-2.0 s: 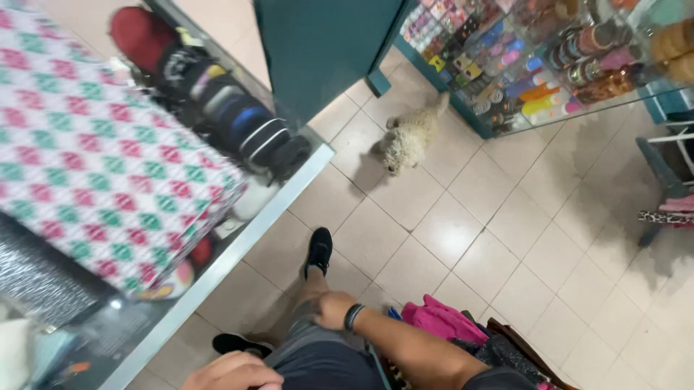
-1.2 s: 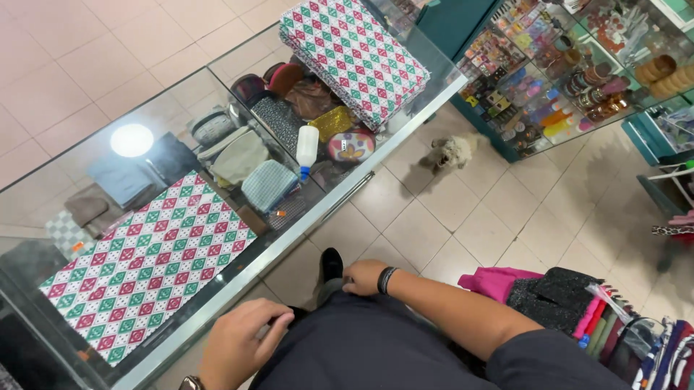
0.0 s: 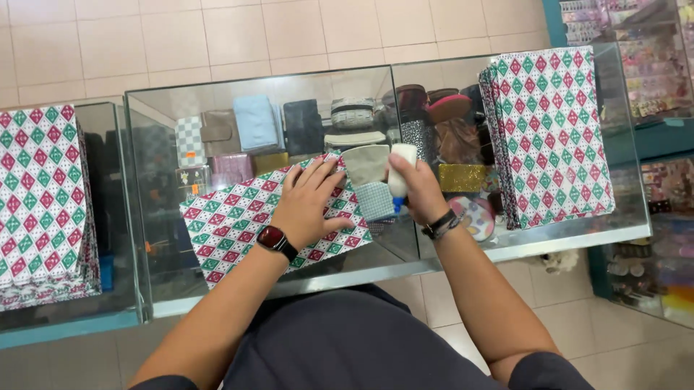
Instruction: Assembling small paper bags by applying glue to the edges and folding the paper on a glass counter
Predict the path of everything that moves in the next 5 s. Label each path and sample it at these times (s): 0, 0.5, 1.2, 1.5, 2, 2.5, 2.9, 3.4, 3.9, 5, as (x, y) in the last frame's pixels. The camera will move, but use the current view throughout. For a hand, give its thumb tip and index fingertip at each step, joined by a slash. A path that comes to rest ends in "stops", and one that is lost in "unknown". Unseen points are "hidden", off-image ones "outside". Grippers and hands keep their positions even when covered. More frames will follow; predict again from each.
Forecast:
white glue bottle with blue cap: (401, 172) (352, 128) (356, 147) (364, 166) (375, 202) (401, 208) (419, 200) (427, 206) stops
diamond-patterned paper bag: (275, 220) (278, 222) (277, 223) (277, 221) (274, 220) (273, 219) (280, 226) (274, 249) (285, 264) (382, 338)
left hand: (356, 227)/(342, 174) (352, 232)/(333, 195) (352, 232)/(331, 196) (351, 233)/(331, 193) (350, 232)/(331, 194) (346, 222)/(332, 196) (291, 248)/(295, 199) (278, 284)/(295, 232) (260, 276)/(260, 218) (296, 368)/outside
right hand: (390, 155)/(387, 170) (330, 129)/(339, 124) (330, 151)/(345, 144) (340, 168)/(354, 162) (349, 206)/(363, 198) (393, 197)/(392, 204) (409, 194)/(434, 197) (399, 284)/(388, 296) (308, 295)/(309, 307) (427, 362)/(424, 382)

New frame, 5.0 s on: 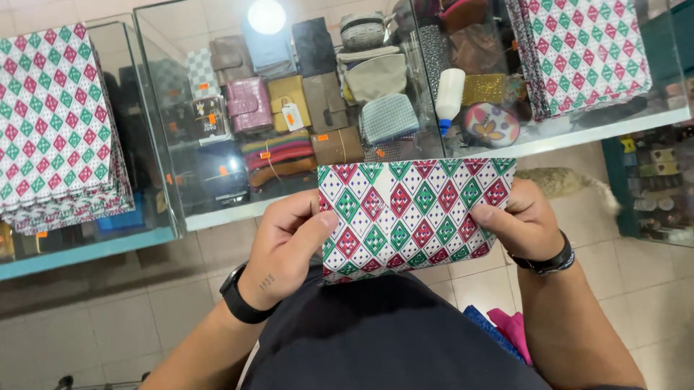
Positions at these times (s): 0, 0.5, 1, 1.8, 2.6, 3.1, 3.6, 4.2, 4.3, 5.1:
white glue bottle with blue cap: (449, 96) (449, 96) (411, 100) (338, 117) (347, 121) (421, 111) (446, 106) stops
diamond-patterned paper bag: (414, 217) (323, 190) (266, 204) (265, 203) (266, 204) (295, 209) (294, 168) (319, 187) (310, 185) (292, 186)
left hand: (334, 214)/(325, 241) (266, 153)/(267, 166) (303, 145)/(292, 143) (302, 143)/(295, 141) (303, 141)/(295, 140) (301, 140)/(289, 142) (286, 134)/(283, 143) (253, 170)/(258, 177) (244, 171)/(251, 178) (275, 169)/(270, 137)
right hand: (467, 204)/(464, 228) (468, 104)/(466, 117) (389, 103)/(422, 100) (316, 126)/(329, 109) (323, 130)/(333, 113) (399, 112)/(431, 117) (438, 226)/(457, 237) (375, 191)/(377, 166) (359, 186)/(362, 168) (327, 171)/(335, 171)

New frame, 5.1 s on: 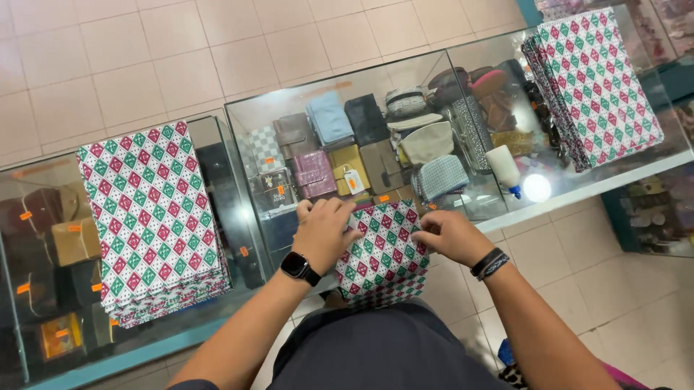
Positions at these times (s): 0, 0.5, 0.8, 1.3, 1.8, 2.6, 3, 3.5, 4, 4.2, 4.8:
diamond-patterned paper bag: (380, 251) (372, 259) (372, 260) (365, 258) stops
left hand: (361, 236)/(353, 208) (361, 233)/(357, 217) (355, 223)/(356, 211) (355, 228)/(357, 224) (354, 233)/(357, 224) (351, 236)/(350, 231) (342, 234)/(345, 227) (345, 234)/(345, 226) (325, 244)/(324, 234) (327, 247)/(325, 236) (350, 245)/(358, 221)
right hand: (413, 235)/(417, 233) (372, 231)/(369, 199) (370, 226)/(370, 201) (376, 229)/(365, 211) (371, 230)/(362, 217) (389, 230)/(375, 210) (387, 229)/(369, 212) (396, 229)/(380, 210) (414, 226)/(404, 202) (413, 226)/(408, 200) (379, 235)/(366, 216)

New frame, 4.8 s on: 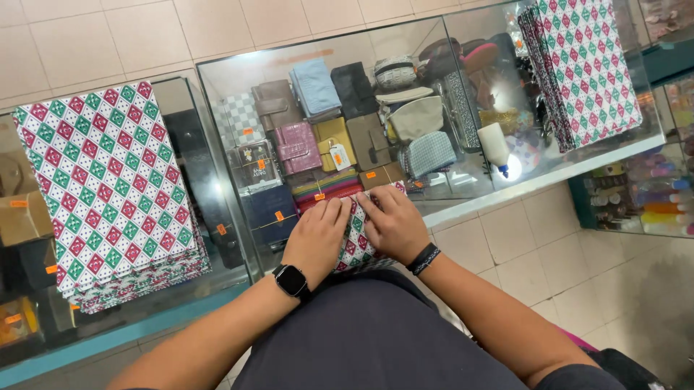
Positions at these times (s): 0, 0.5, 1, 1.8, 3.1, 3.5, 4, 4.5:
diamond-patterned paper bag: (356, 233) (372, 233) (385, 243) (387, 269) (86, 178) (112, 188) (98, 192) (108, 195)
left hand: (340, 225)/(348, 200) (331, 231)/(326, 204) (380, 235)/(337, 197) (386, 270)/(379, 273) (62, 288)/(71, 265) (101, 288)/(108, 258) (155, 295)/(141, 262) (163, 307)/(118, 266)
right hand: (370, 214)/(357, 194) (389, 212)/(393, 183) (400, 220)/(403, 176) (390, 265)/(397, 265) (201, 231)/(182, 232) (211, 244)/(184, 241) (172, 308)/(146, 259) (196, 315)/(165, 261)

